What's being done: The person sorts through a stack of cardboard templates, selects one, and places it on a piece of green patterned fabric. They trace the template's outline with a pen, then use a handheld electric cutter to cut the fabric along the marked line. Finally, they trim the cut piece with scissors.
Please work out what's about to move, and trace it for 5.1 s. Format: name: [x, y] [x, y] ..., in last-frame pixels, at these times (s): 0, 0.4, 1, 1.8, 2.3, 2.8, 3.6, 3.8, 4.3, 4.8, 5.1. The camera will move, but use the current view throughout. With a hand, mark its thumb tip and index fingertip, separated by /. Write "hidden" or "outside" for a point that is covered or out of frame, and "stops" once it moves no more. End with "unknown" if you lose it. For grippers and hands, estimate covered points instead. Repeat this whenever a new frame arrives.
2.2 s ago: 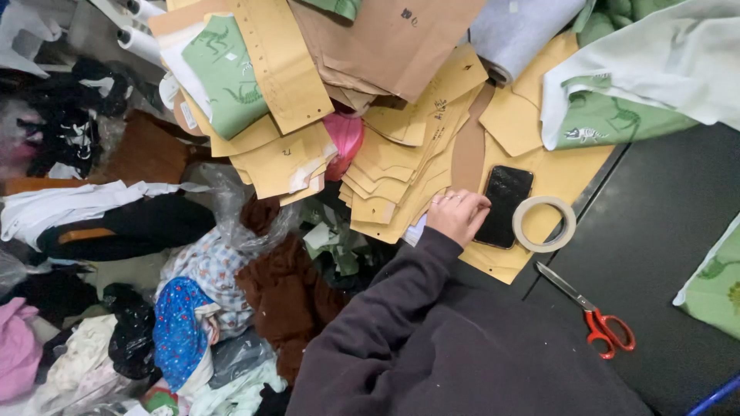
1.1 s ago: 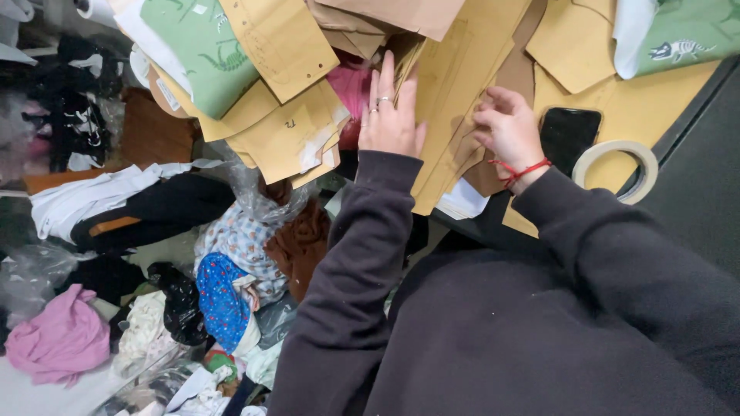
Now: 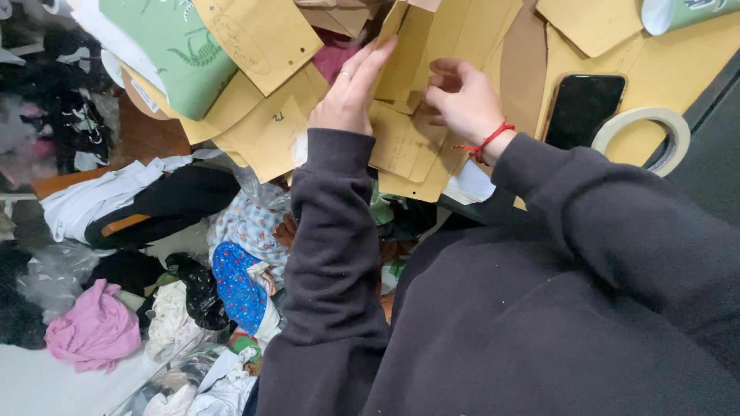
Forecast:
stack of yellow cardboard templates: [422, 98] [413, 129] [434, 101] [440, 107] [417, 98] [411, 114] [413, 107] [415, 107] [414, 101] [419, 83] [423, 86]
larger rounded cardboard pocket template: hidden hidden [647, 133] [591, 142] stops
left hand: [358, 94]/[389, 39] [360, 101]/[383, 40] [363, 103]/[384, 47] [360, 99]/[386, 46] [359, 105]/[390, 62] [365, 125]/[389, 72] [352, 110]/[384, 67] [355, 106]/[384, 73] [368, 116]/[381, 81] [398, 154]/[408, 130] [441, 159]/[434, 120]
right hand: [429, 90]/[435, 65] [421, 72]/[427, 79] [656, 176]/[657, 171] [651, 168]/[673, 137] [429, 112]/[423, 96] [427, 100]/[414, 82] [437, 106]/[444, 65] [436, 103]/[443, 65] [440, 96]/[454, 53] [458, 68]/[443, 61] [456, 75]/[446, 67]

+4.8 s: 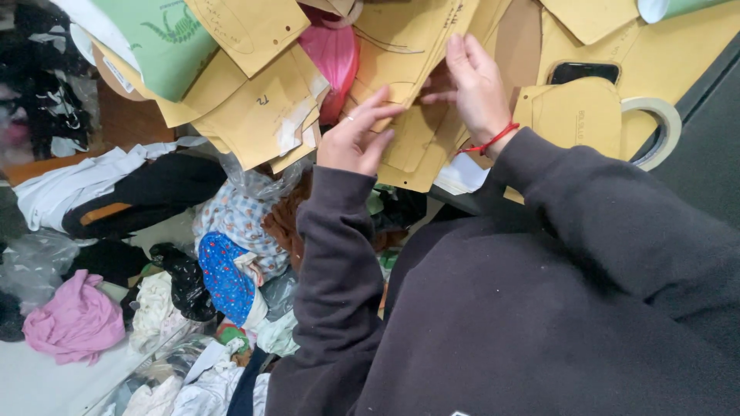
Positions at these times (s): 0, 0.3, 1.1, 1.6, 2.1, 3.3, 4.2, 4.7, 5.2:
stack of yellow cardboard templates: [410, 58] [414, 61] [413, 79] [407, 79] [397, 82] [421, 85] [421, 73] [419, 78] [426, 61]
left hand: [389, 133]/[398, 106] [432, 138]/[425, 97] [347, 80]/[352, 41] [330, 95]/[349, 45] [448, 136]/[445, 130] [362, 94]/[388, 37] [415, 105]/[383, 52] [368, 91]/[377, 49] [403, 123]/[400, 66]
right hand: [450, 42]/[434, 36] [448, 51]/[437, 42] [455, 52]/[455, 51] [456, 51]/[454, 42] [414, 33]/outside [472, 64]/[475, 19] [495, 86]/[504, 42] [482, 92]/[493, 52] [452, 80]/[463, 41]

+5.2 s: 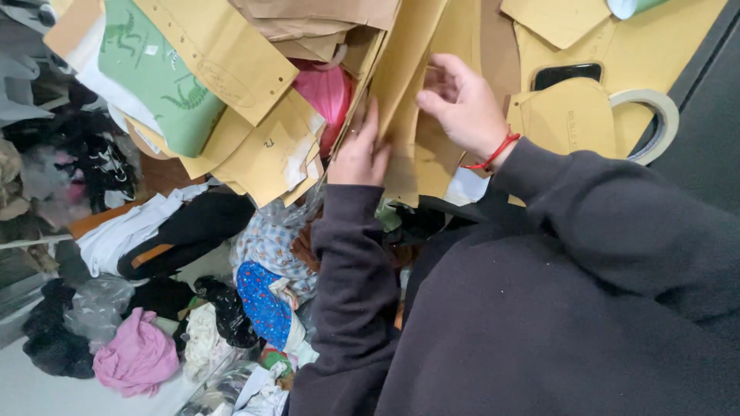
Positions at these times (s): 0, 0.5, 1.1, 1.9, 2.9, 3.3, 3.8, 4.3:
larger rounded cardboard pocket template: [569, 118] [569, 118] [569, 143] [636, 99] outside stops
green dinosaur fabric with white backing: [636, 7] [636, 7] [636, 7] [636, 7] outside outside outside outside
left hand: [386, 145]/[372, 95] [399, 136]/[367, 88] [366, 130]/[364, 92] [477, 164]/[472, 133] [638, 7]/outside outside outside outside/[738, 78]
right hand: [426, 98]/[431, 59] [439, 81]/[436, 47] [587, 109]/[587, 78] [671, 102]/[677, 76] outside outside outside outside

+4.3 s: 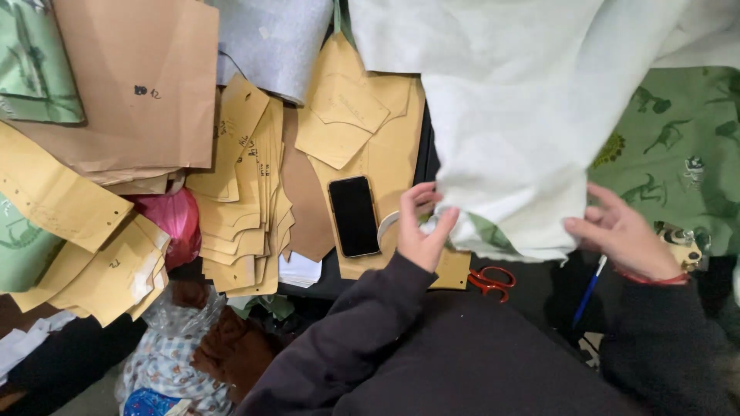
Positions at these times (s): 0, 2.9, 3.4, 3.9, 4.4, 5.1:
green dinosaur fabric with white backing: [526, 116] [578, 177] [573, 179] [575, 193] [561, 177] [558, 170]
left hand: [458, 216]/[435, 186] [449, 158]/[438, 154] [486, 270]/[484, 249] [487, 260]/[483, 252] [466, 202]/[456, 201] [519, 260]/[510, 204]
right hand: [570, 225]/[583, 189] [699, 113]/[713, 98] [665, 242]/[658, 217] unknown

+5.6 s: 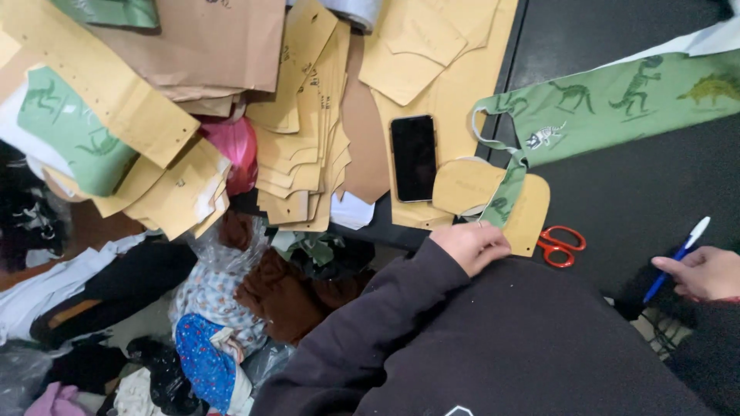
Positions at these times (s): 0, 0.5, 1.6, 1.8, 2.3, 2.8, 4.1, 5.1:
stack of yellow cardboard templates: [301, 121] [301, 121] [323, 122] [323, 123] [316, 131] [317, 127] [330, 145] [324, 138]
blue and white pen: [676, 259] [671, 218] [360, 111] [360, 110] [353, 112] [346, 112] [280, 72] [343, 109]
left hand: [508, 257]/[506, 251] [371, 205]/[336, 176] [269, 120]/[262, 96] [254, 130]/[241, 99] [249, 150]/[256, 146] [250, 149]/[257, 133] [325, 152]/[275, 105] [289, 159]/[274, 128]
right hand: [660, 263]/[685, 275] [668, 213]/[669, 220] [349, 104]/[340, 104] [348, 108]/[342, 103] [341, 112]/[337, 104] [335, 114]/[327, 92] [289, 91]/[274, 81] [331, 120]/[321, 98]

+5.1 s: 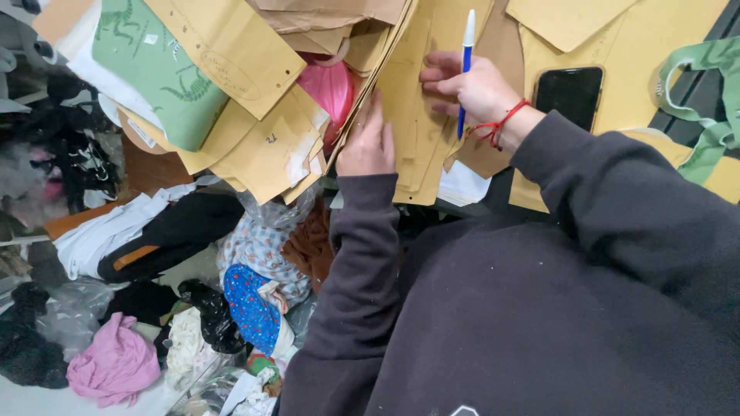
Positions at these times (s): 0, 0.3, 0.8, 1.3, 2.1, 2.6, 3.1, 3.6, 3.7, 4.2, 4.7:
stack of yellow cardboard templates: [410, 104] [407, 112] [410, 131] [415, 138] [410, 92] [402, 77] [425, 89] stops
rectangular cardboard template: hidden hidden [390, 108] [390, 103] [582, 57] [642, 76] outside outside outside outside outside
green dinosaur fabric with white backing: [708, 98] [708, 98] [708, 98] [708, 98] [708, 98] [708, 98] [708, 98] [708, 98] [708, 98] outside outside
blue and white pen: [465, 73] [450, 76] [450, 82] [441, 85] [692, 62] outside outside outside outside outside outside
left hand: [385, 128]/[377, 89] [384, 127]/[374, 88] [353, 122]/[365, 87] [352, 133]/[372, 97] [418, 144]/[385, 96] [438, 155]/[444, 125] [718, 202]/outside [739, 192]/outside [736, 196]/outside outside [734, 199]/outside
right hand: [440, 86]/[428, 57] [426, 94]/[404, 63] [426, 93]/[411, 70] [420, 100]/[401, 77] [660, 37]/outside [713, 48]/[705, 35] outside outside outside outside outside

